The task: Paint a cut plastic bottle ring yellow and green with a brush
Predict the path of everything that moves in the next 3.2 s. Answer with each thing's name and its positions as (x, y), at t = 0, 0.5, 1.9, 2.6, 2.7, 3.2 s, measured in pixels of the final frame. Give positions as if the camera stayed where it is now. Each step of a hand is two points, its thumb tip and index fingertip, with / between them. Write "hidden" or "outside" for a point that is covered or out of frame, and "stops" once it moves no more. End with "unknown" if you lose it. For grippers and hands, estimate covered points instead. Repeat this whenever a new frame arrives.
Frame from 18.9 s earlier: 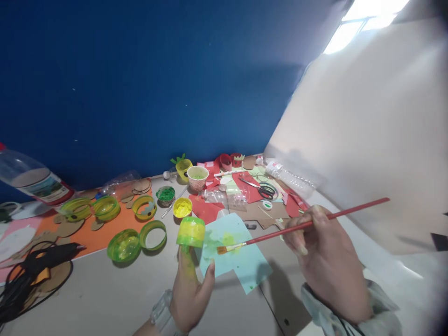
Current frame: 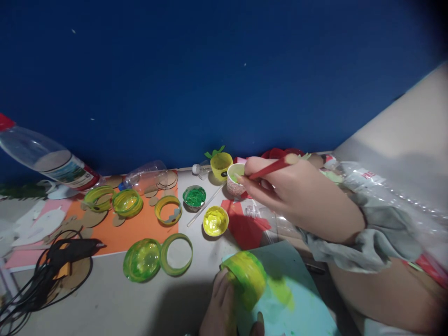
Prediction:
red-handled paintbrush: (266, 171) (314, 146) (272, 170) (305, 159) (313, 156) (320, 133)
yellow and green painted plastic bottle section: (246, 278) (242, 277) (236, 277) stops
left hand: (256, 324)/(241, 280) (250, 322)/(235, 280) (232, 308)/(223, 275) (232, 309)/(222, 272) (232, 310)/(223, 272) (235, 310)/(228, 276)
right hand: (245, 178)/(265, 187) (251, 166)/(265, 179) (247, 179)/(256, 185) unknown

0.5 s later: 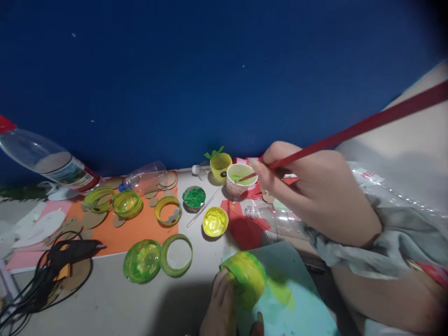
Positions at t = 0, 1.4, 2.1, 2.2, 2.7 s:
red-handled paintbrush: (322, 145) (277, 169) (314, 158) (323, 155) (328, 131)
left hand: (255, 324)/(239, 281) (236, 310)/(226, 276) (236, 311)/(226, 274) (236, 311)/(226, 274) (239, 312)/(231, 277)
right hand: (257, 165)/(271, 178) (252, 179)/(261, 185) unknown

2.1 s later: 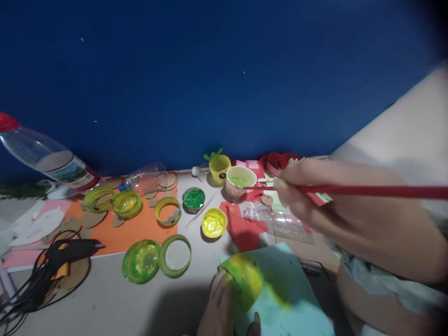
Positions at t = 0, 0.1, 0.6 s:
red-handled paintbrush: (338, 154) (350, 151) (351, 127)

